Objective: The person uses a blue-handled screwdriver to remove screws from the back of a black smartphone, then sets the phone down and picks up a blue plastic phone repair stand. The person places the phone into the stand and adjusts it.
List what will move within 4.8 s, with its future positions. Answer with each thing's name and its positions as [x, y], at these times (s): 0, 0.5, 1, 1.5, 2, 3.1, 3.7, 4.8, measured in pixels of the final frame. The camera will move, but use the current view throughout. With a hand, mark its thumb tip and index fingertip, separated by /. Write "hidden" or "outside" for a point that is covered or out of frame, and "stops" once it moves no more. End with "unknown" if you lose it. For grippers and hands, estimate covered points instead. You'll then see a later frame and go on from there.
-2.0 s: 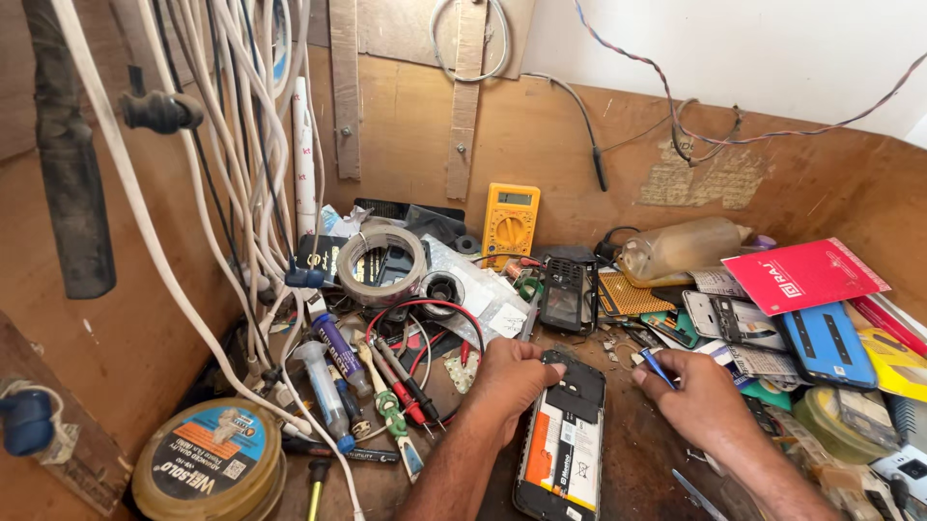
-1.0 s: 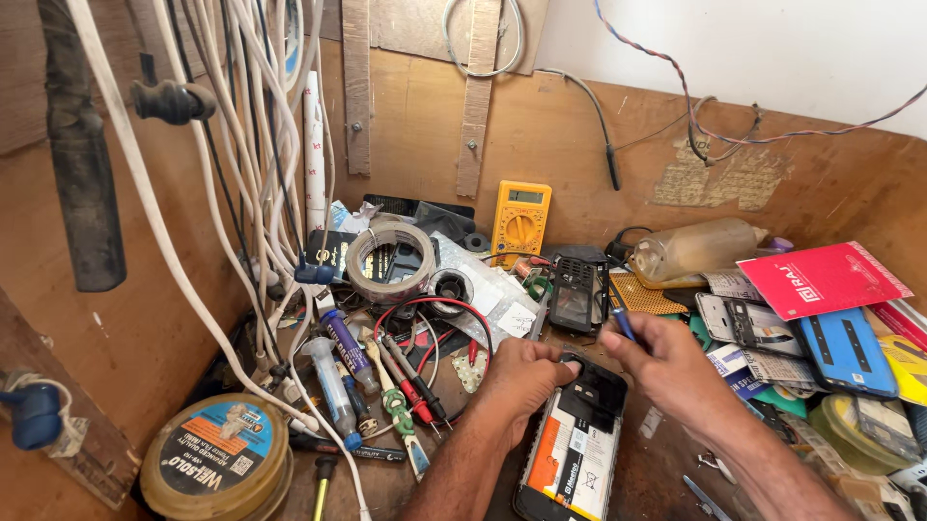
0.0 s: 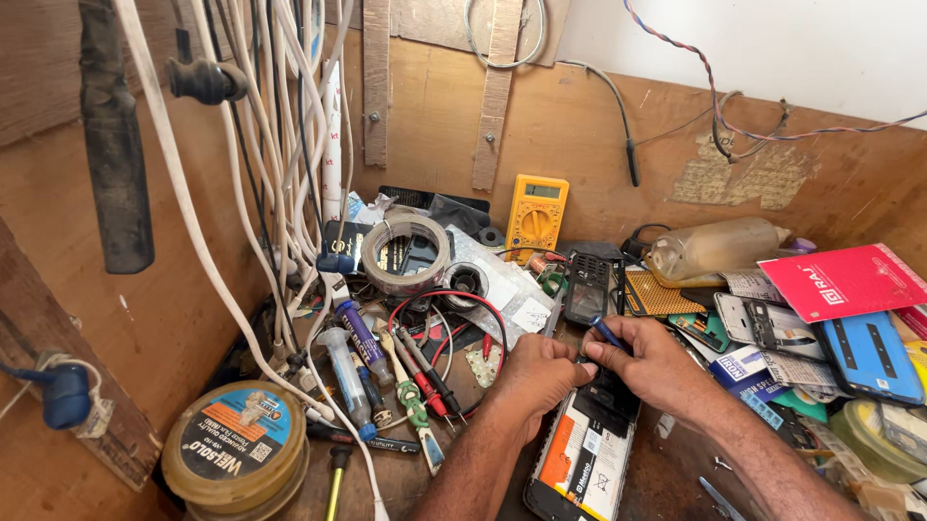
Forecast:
black smartphone with exposed battery: [585, 449] [601, 469] [539, 474] [545, 444] [530, 458] [550, 510] outside outside
blue-handled screwdriver: [613, 339] [636, 354] [588, 349] [604, 324] [576, 347] [598, 400] [600, 408] [652, 393]
left hand: [592, 372]/[589, 375] [607, 389]/[598, 394] [552, 393]/[539, 395] [553, 368]/[555, 362] [539, 379]/[542, 376] [560, 415]/[568, 407] [573, 429]/[575, 421] [612, 436]/[615, 429]
right hand: [587, 350]/[584, 356] [605, 366]/[599, 369] [559, 363]/[553, 352] [601, 324]/[599, 308] [586, 344]/[592, 307] [610, 398]/[614, 363] [605, 399]/[620, 389] [636, 395]/[654, 360]

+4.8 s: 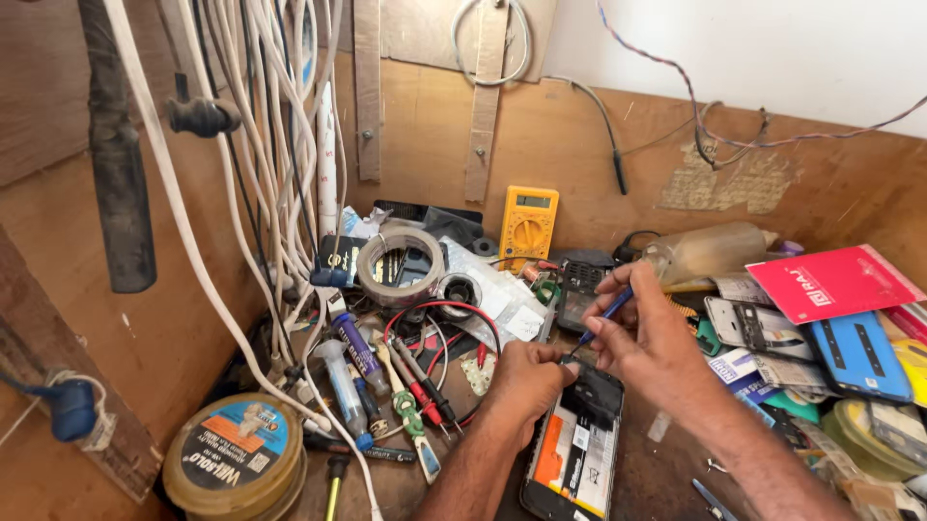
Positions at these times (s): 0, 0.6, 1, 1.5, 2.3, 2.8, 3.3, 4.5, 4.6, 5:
black smartphone with exposed battery: [575, 444] [585, 425] [583, 419] [576, 425] [606, 411] [602, 404] [610, 409] [580, 443] [580, 441] [583, 436]
blue-handled screwdriver: [601, 320] [615, 304] [601, 306] [601, 308] [730, 353] [683, 379] [692, 387] [686, 385] [681, 384] [680, 359]
left hand: [580, 371]/[582, 367] [590, 355]/[595, 351] [584, 350]/[587, 346] [578, 351]/[578, 353] [602, 343]/[611, 330] [593, 331]/[601, 316] [626, 382]/[627, 356] [591, 409]/[589, 366] [590, 409]/[590, 367] [592, 401]/[592, 364]
right hand: [589, 322]/[603, 294] [594, 305]/[626, 283] [588, 301]/[608, 284] [584, 298]/[618, 288] [756, 327]/[741, 320] [643, 364]/[646, 372] [655, 373]/[652, 376] [657, 388]/[667, 374] [654, 389]/[665, 364] [663, 362]/[670, 359]

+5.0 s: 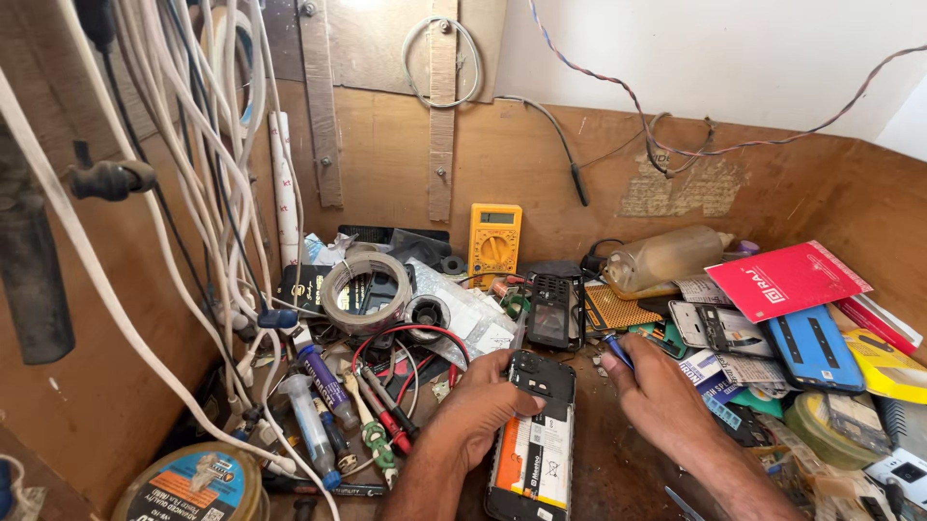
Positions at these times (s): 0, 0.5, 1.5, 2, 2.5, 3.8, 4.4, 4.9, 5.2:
blue-handled screwdriver: [621, 356] [584, 374] [589, 380] [590, 378] [588, 378] [585, 377] [590, 371] [585, 376] [585, 378]
left hand: [539, 405]/[540, 368] [543, 403]/[550, 366] [548, 399]/[553, 366] [551, 395]/[555, 359] [552, 396]/[557, 360] [553, 398]/[556, 364] [550, 399]/[555, 364] [548, 399]/[551, 365] [544, 404]/[548, 368]
right hand: [605, 360]/[613, 357] [563, 382]/[571, 377] [569, 385]/[568, 380] [567, 383]/[572, 382] [563, 380]/[572, 381] [565, 379]/[572, 375] [570, 379]/[571, 381] [560, 382]/[568, 381] [559, 388]/[564, 393]

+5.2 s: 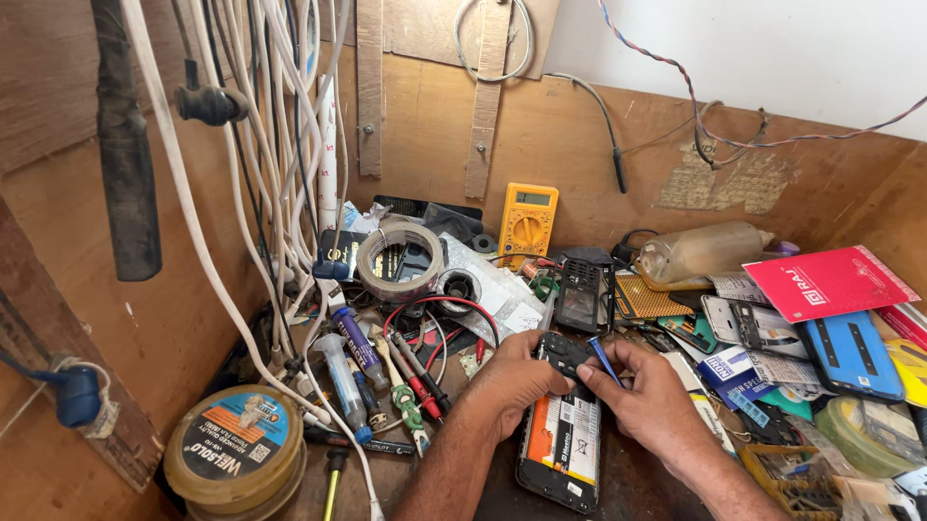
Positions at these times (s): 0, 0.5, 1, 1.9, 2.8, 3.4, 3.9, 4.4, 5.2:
black smartphone with exposed battery: [562, 423] [558, 423] [552, 425] [551, 429] [554, 437] [555, 442] [554, 446] [557, 448] [565, 450]
blue-handled screwdriver: [608, 365] [646, 322] [633, 352] [618, 364] [611, 355] [615, 354] [614, 356] [614, 359] [688, 377]
left hand: [566, 386]/[572, 352] [563, 382]/[566, 354] [560, 383]/[564, 352] [556, 386]/[557, 353] [559, 396]/[565, 363] [558, 400]/[558, 361] [563, 404]/[575, 371] [563, 405]/[563, 364] [574, 409]/[579, 368]
right hand: [582, 373]/[586, 378] [632, 336]/[620, 338] [637, 348]/[650, 317] [626, 358]/[634, 330] [594, 352]/[618, 339] [594, 360]/[620, 339] [594, 362]/[610, 338] [592, 359]/[620, 334] [676, 363]/[702, 338]

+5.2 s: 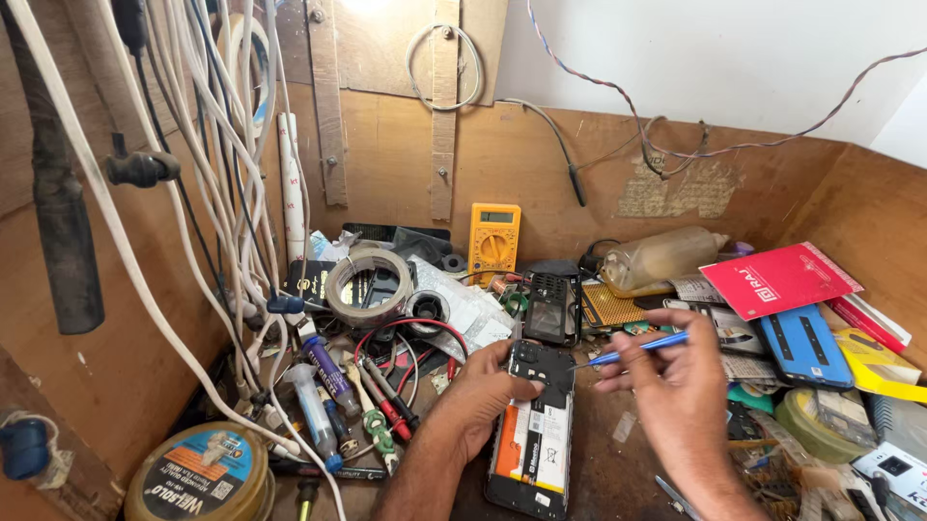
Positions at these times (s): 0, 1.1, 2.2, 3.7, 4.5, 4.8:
blue-handled screwdriver: [632, 352] [662, 368] [706, 351] [619, 366] [595, 355] [575, 358]
right hand: [620, 339]/[642, 317] [663, 357]/[683, 331] [706, 349]/[723, 321] [598, 377]/[617, 370] [582, 370]/[577, 368] [559, 371]/[565, 367]

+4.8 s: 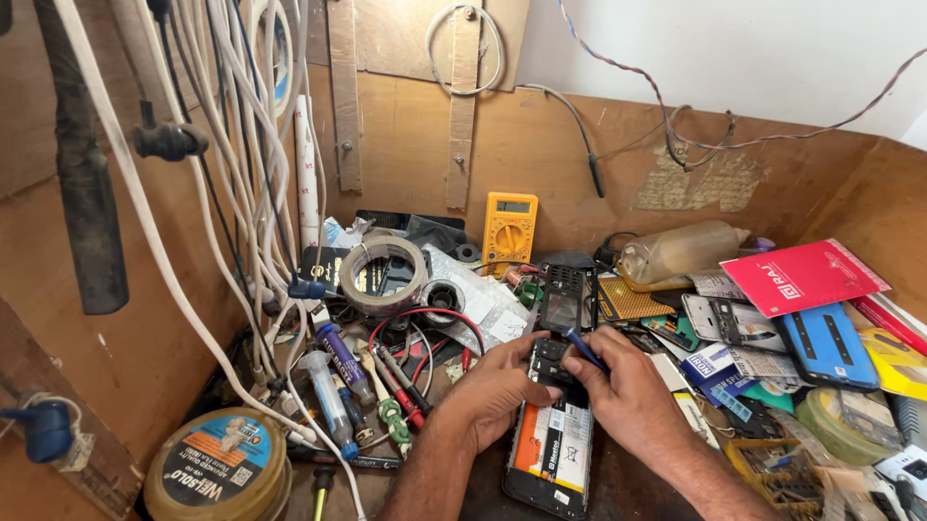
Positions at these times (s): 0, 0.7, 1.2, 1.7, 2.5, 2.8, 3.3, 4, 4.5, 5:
blue-handled screwdriver: [587, 352] [575, 356] [574, 357] [586, 357] [578, 353] [580, 353] [619, 318] [602, 352] stops
right hand: [571, 364]/[576, 361] [560, 368]/[563, 365] [557, 372]/[560, 367] [562, 370]/[561, 369] [555, 371]/[560, 368] [556, 371]/[561, 369] [609, 333]/[598, 331] [601, 353]/[609, 321] [598, 358]/[603, 329] [603, 354]/[607, 329]

